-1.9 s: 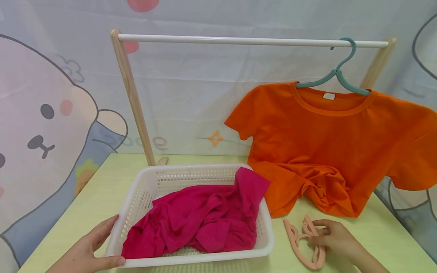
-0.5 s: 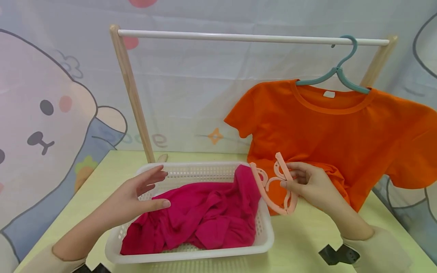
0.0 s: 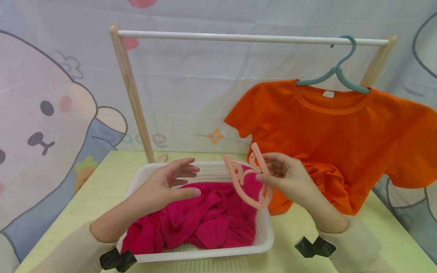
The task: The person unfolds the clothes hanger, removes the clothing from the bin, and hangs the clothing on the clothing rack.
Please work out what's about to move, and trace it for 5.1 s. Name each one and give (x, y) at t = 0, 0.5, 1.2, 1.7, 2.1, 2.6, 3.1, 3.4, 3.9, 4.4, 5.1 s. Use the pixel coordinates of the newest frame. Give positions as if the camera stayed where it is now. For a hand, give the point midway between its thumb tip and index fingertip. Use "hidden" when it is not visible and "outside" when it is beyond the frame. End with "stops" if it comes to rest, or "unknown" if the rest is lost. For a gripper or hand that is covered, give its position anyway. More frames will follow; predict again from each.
peach folding hanger: (257, 197) (242, 199) (236, 203) (236, 208) (233, 209) (222, 202) (214, 194) (210, 188) (209, 189) (211, 192) (212, 191)
left hand: (198, 172) (220, 174) (223, 183) (226, 187) (223, 188) (210, 180) (197, 173) (193, 169) (193, 171) (196, 174) (197, 174)
right hand: (254, 167) (239, 168) (232, 170) (231, 169) (237, 168) (246, 165) (248, 168) (248, 172) (247, 178) (243, 187) (243, 186)

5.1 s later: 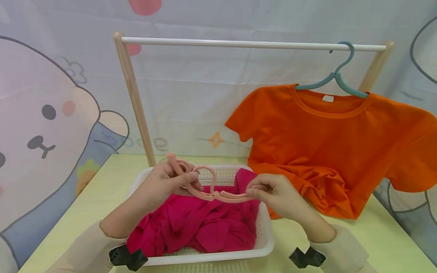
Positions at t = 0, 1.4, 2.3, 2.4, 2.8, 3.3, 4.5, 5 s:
peach folding hanger: (213, 195) (204, 191) (199, 184) (199, 184) (201, 184) (203, 180) (230, 190) (231, 189)
left hand: (198, 177) (189, 174) (180, 168) (180, 169) (182, 169) (186, 168) (219, 176) (218, 174)
right hand: (244, 190) (265, 166) (270, 163) (270, 163) (272, 161) (276, 156) (228, 189) (228, 189)

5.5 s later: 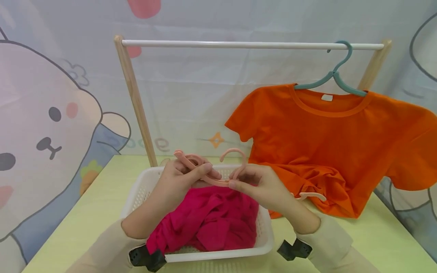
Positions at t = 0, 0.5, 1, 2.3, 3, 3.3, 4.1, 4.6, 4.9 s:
peach folding hanger: (229, 182) (233, 176) (233, 173) (238, 172) (250, 175) (250, 179) (247, 186) stops
left hand: (212, 167) (209, 164) (206, 165) (210, 167) (209, 175) (213, 183) (217, 198) (217, 198) (216, 195)
right hand: (228, 182) (232, 174) (231, 172) (235, 172) (244, 175) (245, 180) (242, 188) stops

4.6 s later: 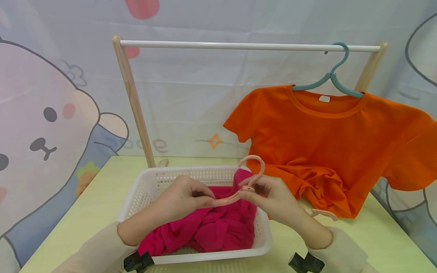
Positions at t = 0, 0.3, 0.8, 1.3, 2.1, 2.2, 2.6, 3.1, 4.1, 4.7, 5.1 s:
peach folding hanger: (244, 189) (246, 187) (249, 187) (255, 184) (260, 177) (261, 175) (263, 173) (263, 173) (270, 177) stops
left hand: (215, 199) (215, 196) (207, 184) (195, 178) (185, 175) (185, 174) (186, 172) (187, 173) (193, 206) (180, 229) (178, 235)
right hand: (239, 192) (240, 191) (243, 189) (248, 186) (251, 178) (252, 176) (253, 173) (254, 173) (259, 177) stops

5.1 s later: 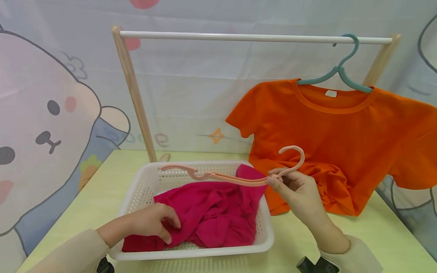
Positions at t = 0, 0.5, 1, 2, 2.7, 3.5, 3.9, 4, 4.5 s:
peach folding hanger: (274, 177) (274, 178) (274, 177) (276, 178) (276, 180) (274, 181) (267, 182) (266, 181) (263, 178)
magenta T-shirt: (203, 213) (204, 214) (203, 214) (201, 214) (198, 212) stops
left hand: (179, 229) (178, 233) (178, 232) (171, 196) (165, 177) (169, 179) (178, 183) (182, 183) (194, 180)
right hand: (263, 175) (263, 176) (263, 176) (264, 176) (265, 178) (263, 180) (257, 182) (256, 182) (251, 178)

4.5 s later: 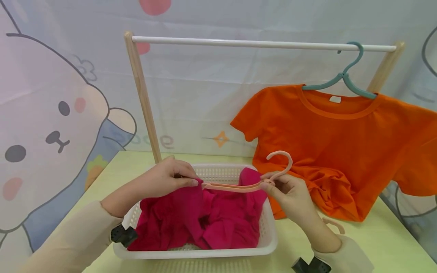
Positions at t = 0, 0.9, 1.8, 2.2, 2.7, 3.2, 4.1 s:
peach folding hanger: (267, 181) (251, 178) (245, 171) (245, 168) (245, 166) (243, 168) (239, 165)
left hand: (199, 182) (222, 179) (231, 176) (234, 174) (237, 171) (229, 175) (232, 174)
right hand: (256, 181) (243, 179) (237, 174) (238, 171) (237, 170) (236, 172) (232, 169)

